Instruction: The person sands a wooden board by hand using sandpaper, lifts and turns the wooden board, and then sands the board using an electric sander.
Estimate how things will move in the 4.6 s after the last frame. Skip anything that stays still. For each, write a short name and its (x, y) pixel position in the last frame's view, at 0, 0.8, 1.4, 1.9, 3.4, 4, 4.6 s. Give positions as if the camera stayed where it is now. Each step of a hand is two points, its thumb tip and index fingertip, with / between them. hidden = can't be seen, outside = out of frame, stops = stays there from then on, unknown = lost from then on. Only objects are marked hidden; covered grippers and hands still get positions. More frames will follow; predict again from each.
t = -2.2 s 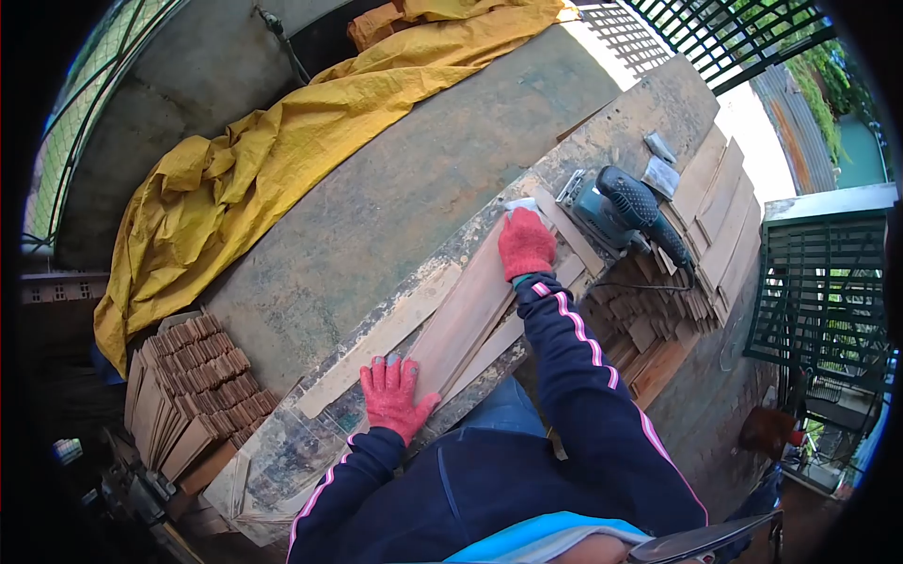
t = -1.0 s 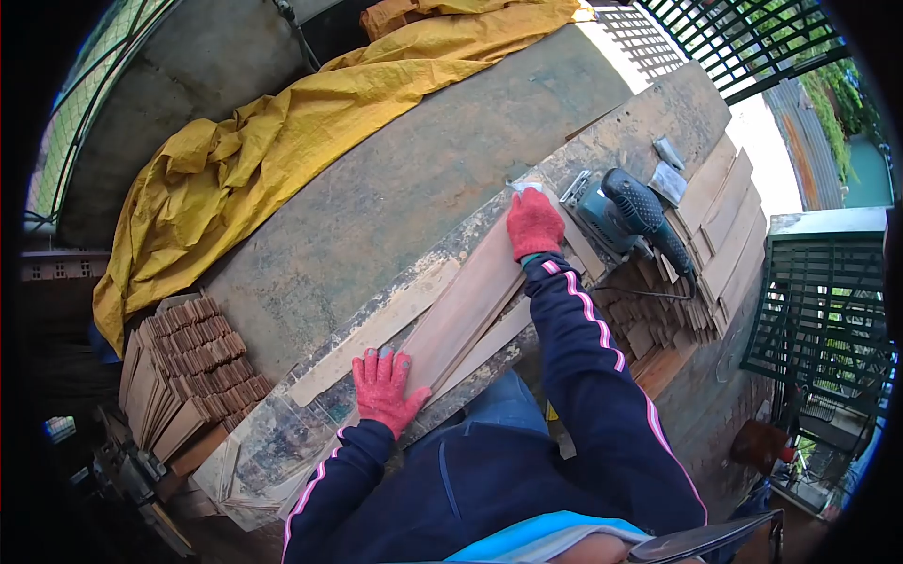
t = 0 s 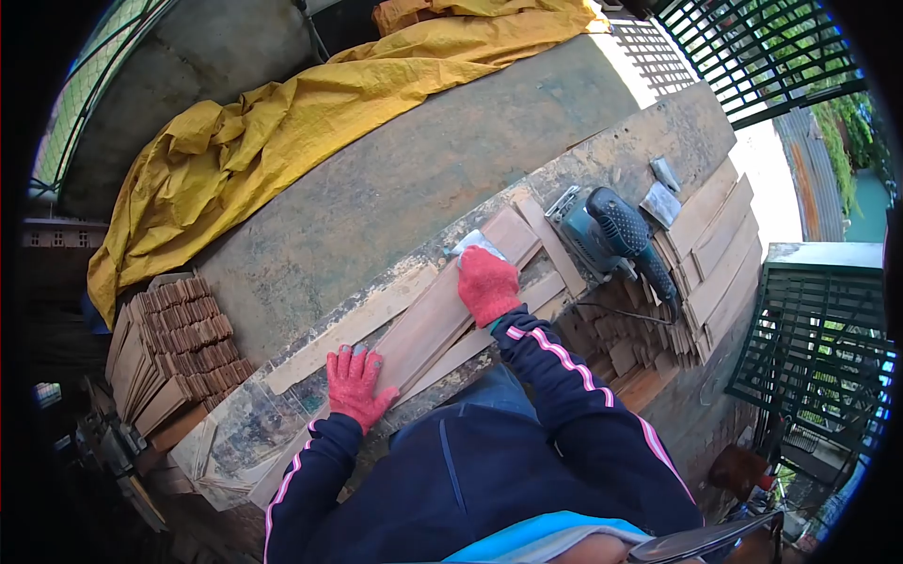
long wooden board: (409, 343) (376, 380) (346, 409) (335, 423) (362, 375) (326, 423) (318, 411)
folded sandpaper sheet: (477, 245) (509, 221) (397, 361) (381, 401) (421, 332) (387, 383) (343, 424)
left hand: (397, 394)/(377, 358) (388, 388)/(371, 357) (309, 422)/(280, 411) (309, 427)/(284, 411) (361, 377)/(331, 363) (288, 438)/(262, 453) (261, 489)/(264, 497)
right hand: (461, 262)/(467, 262) (500, 235)/(510, 236) (399, 380)/(388, 369) (391, 417)/(382, 413) (432, 345)/(426, 344) (402, 379)/(390, 381) (353, 427)/(350, 426)

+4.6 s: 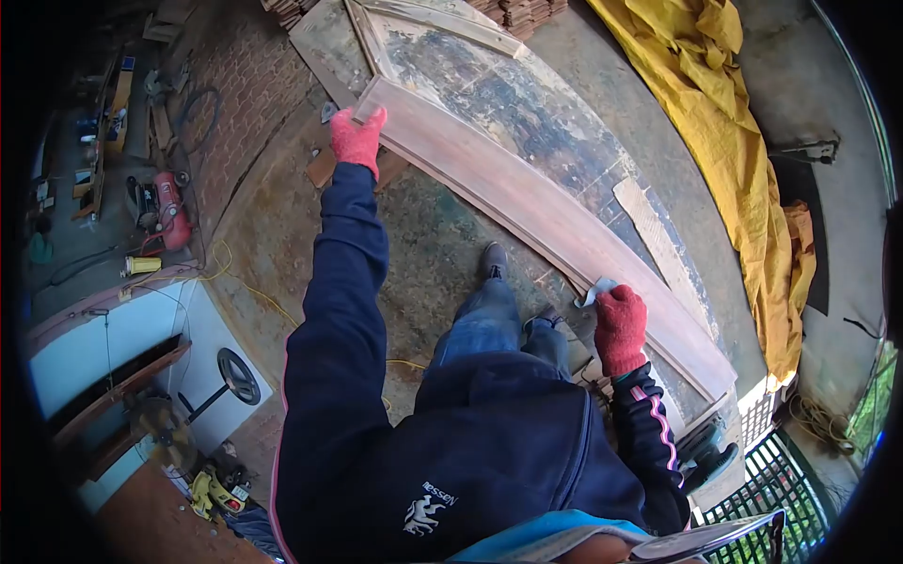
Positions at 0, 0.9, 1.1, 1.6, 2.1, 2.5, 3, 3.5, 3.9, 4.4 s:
long wooden board: (547, 216) (555, 218) (562, 232) (558, 242) (561, 260) (562, 261) (581, 279) (584, 273) (586, 269) (609, 255)
folded sandpaper sheet: (598, 290) (556, 237) (638, 303) (714, 334) (491, 134) (675, 276) (733, 357) (683, 353) (696, 368) (699, 427)
left hand: (382, 112)/(355, 111) (402, 104)/(370, 99) (403, 103)/(373, 98) (403, 133)/(385, 131) (440, 125)/(401, 92) (433, 115)/(405, 83) (613, 226)/(621, 185) (605, 220)/(619, 186) (604, 222)/(615, 185) (611, 230)/(621, 197)
right hand: (600, 306)/(601, 302) (568, 263)/(561, 252) (634, 323)/(631, 313) (701, 351)/(708, 343) (467, 150)/(471, 132) (645, 286)/(657, 268) (707, 362)/(718, 353) (658, 363)/(664, 351) (670, 374)/(675, 365) (679, 417)/(689, 416)

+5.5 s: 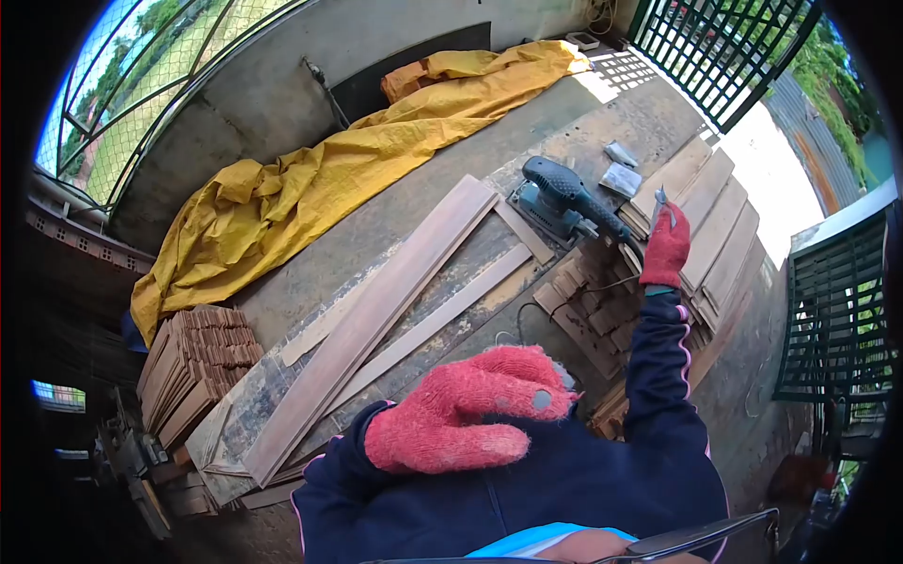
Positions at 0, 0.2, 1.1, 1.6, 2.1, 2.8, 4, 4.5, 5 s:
long wooden board: (374, 313) (374, 313) (374, 313) (374, 313) (331, 343) (345, 350) (367, 480) (380, 508) (322, 508)
folded sandpaper sheet: (659, 202) (613, 164) (605, 181) hidden hidden hidden hidden hidden hidden
left hand: (509, 454)/(557, 408) (583, 370)/(619, 315) outside unknown
right hand: (665, 209)/(668, 201) (614, 166)/(623, 148) (534, 189)/(527, 183) outside (406, 324)/(350, 286) (386, 310)/(366, 282) (357, 373)/(325, 335) (361, 493)/(378, 481) (319, 476)/(325, 452)

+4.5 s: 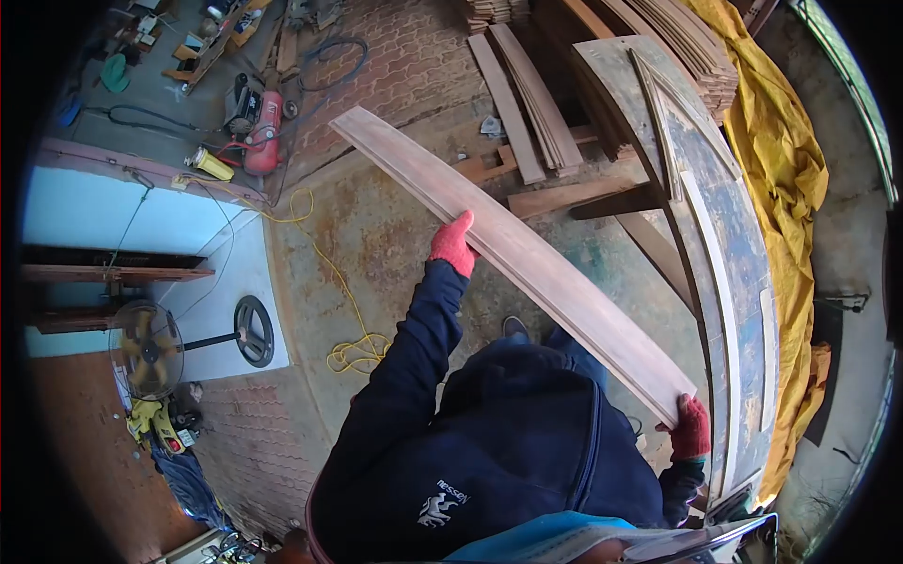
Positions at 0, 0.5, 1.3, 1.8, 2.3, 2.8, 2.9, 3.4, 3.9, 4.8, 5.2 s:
long wooden board: (525, 258) (533, 174) (557, 171) (629, 260) (688, 316) (691, 329) (691, 327) (683, 309) (664, 309) (708, 311) (704, 319)
left hand: (467, 211)/(469, 206) (478, 102)/(489, 99) (535, 48)/(545, 55) (652, 149)/(658, 159) (742, 327)/(748, 330) (735, 357)/(736, 358) (731, 362)/(732, 363) (713, 354)/(714, 353) (699, 334)/(699, 338) (753, 298)/(749, 300) (755, 317)/(750, 319)
right hand: (691, 394)/(676, 392) (712, 341)/(709, 332) (647, 378)/(665, 373) (590, 491)/(591, 471) (589, 547)/(603, 531) (587, 533)/(599, 516) (590, 532)/(602, 513) (599, 535)/(609, 512) (587, 546)/(595, 529) (662, 520)/(655, 518) (708, 505)/(706, 501)

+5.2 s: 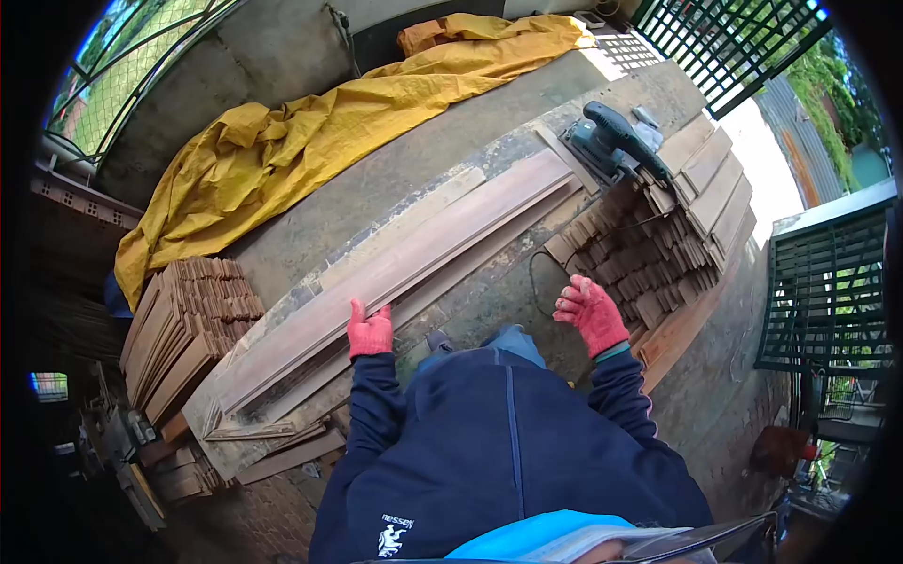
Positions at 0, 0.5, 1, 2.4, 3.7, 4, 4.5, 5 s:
long wooden board: (398, 264) (405, 276) (416, 275) (409, 284) stops
teal electric sander: (611, 142) (611, 142) (600, 141) (557, 160) (505, 187) (492, 194) (472, 208) (452, 220)
left hand: (348, 299)/(357, 291) (366, 303)/(372, 301) (439, 260)/(403, 254) (591, 159)/(577, 123) (538, 190)/(521, 151) (526, 197)/(507, 158) (510, 209)/(482, 172) (487, 222)/(454, 186)
right hand: (583, 282)/(578, 285) (636, 164)/(621, 163) (615, 138)/(616, 129) (594, 153)/(572, 138) (543, 182)/(516, 168) (530, 193)/(506, 178) (513, 209)/(492, 193) (489, 222)/(470, 204)

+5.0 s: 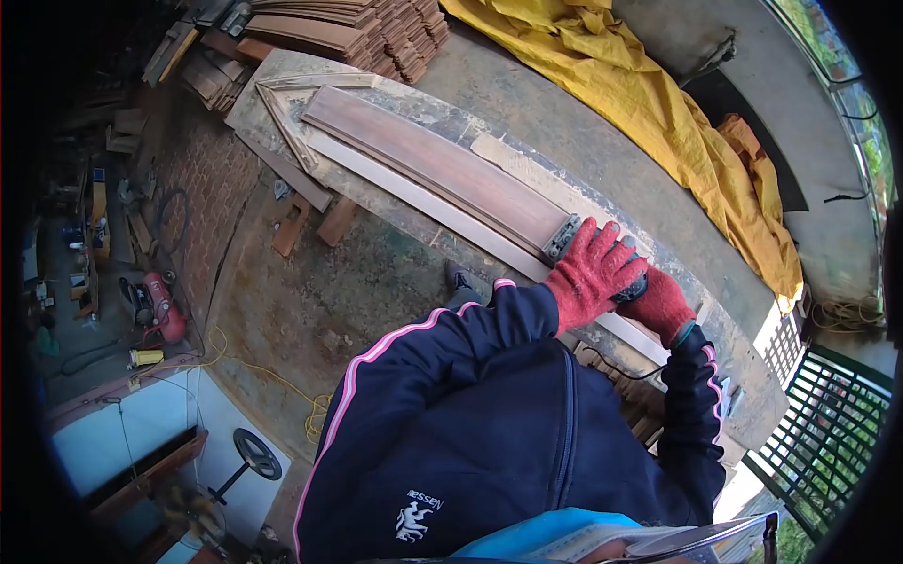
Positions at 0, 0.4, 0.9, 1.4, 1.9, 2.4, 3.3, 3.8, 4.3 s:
teal electric sander: (600, 258) (577, 240) (532, 212) (483, 207) (679, 326) (710, 347) (686, 319) (670, 303) (641, 274)
left hand: (613, 304)/(643, 261) (595, 283)/(619, 238) (497, 192)/(494, 164) (439, 156)/(455, 155) (680, 311)/(679, 292) (721, 340)/(714, 321) (694, 287)/(675, 293) (677, 267)/(656, 278) (641, 230)/(624, 247)
right hand: (614, 305)/(624, 276) (590, 287)/(601, 254) (554, 243)/(553, 223) (508, 244)/(513, 225) (680, 362)/(685, 325) (708, 378)/(716, 344) (688, 351)/(693, 313) (674, 335)/(677, 297) (650, 310)/(652, 270)

